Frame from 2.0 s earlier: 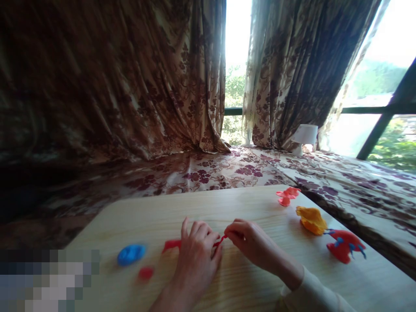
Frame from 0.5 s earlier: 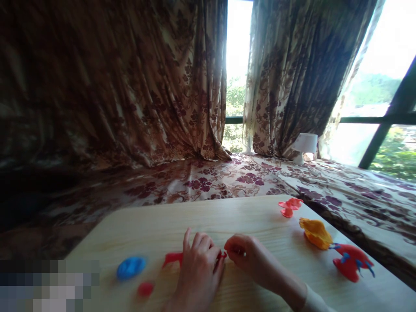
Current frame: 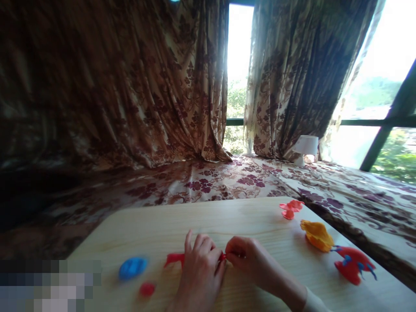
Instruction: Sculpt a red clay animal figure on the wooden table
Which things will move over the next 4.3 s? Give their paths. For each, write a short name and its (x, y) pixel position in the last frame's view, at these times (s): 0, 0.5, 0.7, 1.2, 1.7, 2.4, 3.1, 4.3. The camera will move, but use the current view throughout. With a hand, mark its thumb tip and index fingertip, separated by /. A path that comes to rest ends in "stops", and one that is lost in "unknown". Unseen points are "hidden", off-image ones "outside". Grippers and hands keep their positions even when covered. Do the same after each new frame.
left hand: (222, 256)/(224, 263) (221, 259)/(224, 261) (219, 256)/(223, 262) (218, 257)/(222, 264) (226, 254)/(228, 261) (230, 250)/(233, 256) (235, 253)/(235, 256) (225, 254)/(230, 263)
right hand: (232, 256)/(226, 261) (232, 253)/(225, 261) (235, 259)/(224, 262) (237, 249)/(229, 254) (241, 253)/(231, 253) (240, 249)/(233, 254) (239, 249)/(235, 256) (241, 248)/(238, 256)

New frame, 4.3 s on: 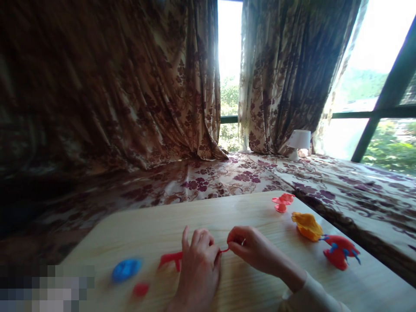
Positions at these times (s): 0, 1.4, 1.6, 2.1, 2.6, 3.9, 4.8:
long red clay animal figure: (190, 255) (186, 256) (185, 256) (199, 235) (187, 257) (186, 266) (204, 247)
left hand: (217, 250)/(222, 258) (164, 227)/(169, 228) (161, 225)/(167, 224) (180, 235)/(189, 224) (177, 235)/(187, 233) (194, 241)/(200, 249) (184, 234)/(194, 234)
right hand: (233, 244)/(230, 251) (210, 247)/(205, 240) (192, 259)/(187, 259) (201, 235)/(196, 250) (198, 245)/(191, 254) (207, 249)/(196, 243) (201, 240)/(198, 241)

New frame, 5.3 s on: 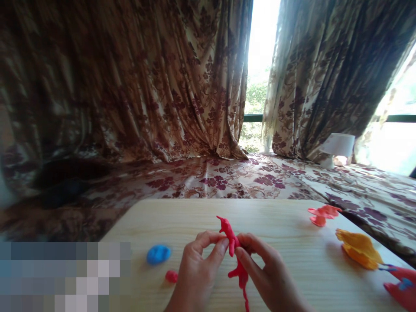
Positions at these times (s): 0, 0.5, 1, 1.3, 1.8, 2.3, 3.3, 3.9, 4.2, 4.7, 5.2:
long red clay animal figure: (237, 252) (242, 242) (236, 246) (245, 242) (241, 245) (237, 249) (238, 255) (239, 258) (238, 258) (242, 239) (232, 255)
left hand: (230, 239)/(233, 240) (227, 236)/(233, 248) (231, 243)/(237, 245) (216, 230)/(220, 233) (224, 238)/(228, 241) (228, 244)/(232, 242) (224, 239)/(230, 254) (226, 244)/(228, 242) (224, 244)/(229, 246) (200, 224)/(203, 216) (205, 228)/(210, 220)
right hand: (235, 247)/(231, 251) (242, 243)/(241, 243) (237, 252)/(236, 253) (245, 238)/(241, 238) (241, 242)/(236, 244) (237, 247)/(234, 251) (238, 248)/(234, 252) (239, 247)/(231, 248) (236, 249)/(229, 251) (242, 242)/(237, 236) (233, 260)/(229, 260)

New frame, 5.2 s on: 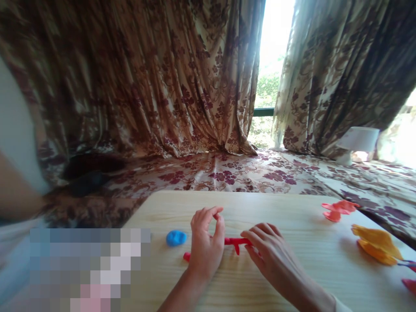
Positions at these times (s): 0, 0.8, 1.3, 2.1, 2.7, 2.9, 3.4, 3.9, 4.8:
long red clay animal figure: (244, 242) (246, 242) (245, 243) (264, 229) (262, 237) (261, 228) (256, 233) (258, 230) (240, 238)
left hand: (219, 216)/(224, 210) (241, 241)/(242, 236) (234, 247)/(236, 234) (240, 225)/(248, 230) (245, 226)/(252, 233) (240, 223)/(250, 235) (248, 232)/(251, 236) (248, 233)/(253, 242) (229, 242)/(234, 246)
right hand: (246, 246)/(241, 246) (283, 245)/(273, 241) (282, 245)/(277, 249) (267, 236)/(261, 242) (262, 246)/(269, 261) (263, 237)/(264, 248) (259, 242)/(262, 255) (260, 240)/(265, 252) (254, 242)/(246, 225)

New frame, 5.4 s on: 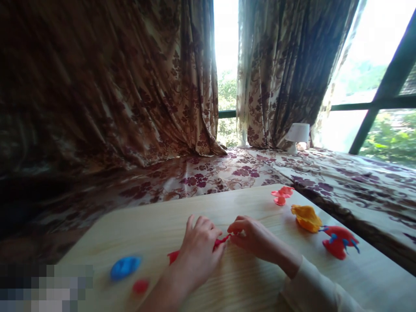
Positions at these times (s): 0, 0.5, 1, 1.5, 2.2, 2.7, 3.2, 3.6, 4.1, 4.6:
left hand: (225, 242)/(226, 242) (224, 241)/(225, 247) (219, 240)/(223, 246) (222, 241)/(224, 234) (232, 234)/(232, 241) (227, 239)/(228, 246) (226, 240)/(227, 248) (224, 241)/(225, 242) (223, 238)/(225, 244) (221, 237)/(223, 243)
right hand: (234, 236)/(229, 238) (235, 238)/(228, 237) (234, 239)/(228, 239) (237, 235)/(234, 242) (238, 233)/(235, 239) (240, 232)/(233, 238) (237, 238)/(235, 247) (245, 237)/(235, 235) (239, 236)/(234, 239) (241, 233)/(233, 238)

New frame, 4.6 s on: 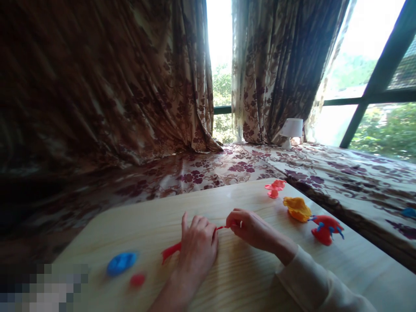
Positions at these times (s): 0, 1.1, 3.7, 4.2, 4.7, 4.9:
right hand: (235, 226)/(227, 230) (224, 228)/(219, 233) (223, 229)/(218, 227) (226, 233)/(220, 235) (232, 227)/(226, 223) (231, 227)/(225, 224)

